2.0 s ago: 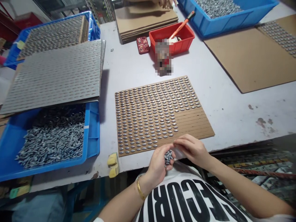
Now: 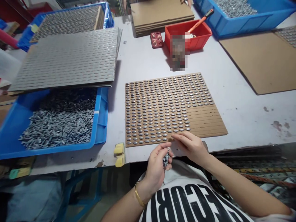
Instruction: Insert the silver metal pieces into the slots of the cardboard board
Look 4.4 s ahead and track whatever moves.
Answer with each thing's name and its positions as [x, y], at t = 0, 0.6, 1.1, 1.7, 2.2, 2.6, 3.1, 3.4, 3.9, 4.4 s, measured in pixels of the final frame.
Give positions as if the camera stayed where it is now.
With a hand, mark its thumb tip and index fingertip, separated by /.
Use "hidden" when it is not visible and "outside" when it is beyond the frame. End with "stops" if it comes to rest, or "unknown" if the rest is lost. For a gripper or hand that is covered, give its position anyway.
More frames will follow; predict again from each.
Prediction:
handful of silver metal pieces: [166, 160] [165, 160] [161, 154] [162, 158] [166, 161] [164, 156] [171, 159] [174, 157] stops
oval silver metal piece: hidden hidden [171, 149] [180, 138] [176, 137] [177, 134] stops
left hand: [169, 149]/[170, 145] [166, 147]/[169, 149] [169, 146]/[166, 149] [163, 147]/[166, 145] [170, 149]/[173, 146] [173, 149]/[171, 148] [176, 147]/[177, 149] [175, 150]/[178, 145] [180, 148]/[181, 146] [179, 146]/[177, 147]
right hand: [178, 142]/[171, 137] [176, 139]/[170, 138] [176, 153]/[170, 148] [186, 143]/[180, 141] [182, 140]/[175, 138] [183, 138]/[176, 136] [183, 153]/[175, 146] [190, 139]/[185, 136] [188, 135]/[182, 135] [186, 148]/[181, 146]

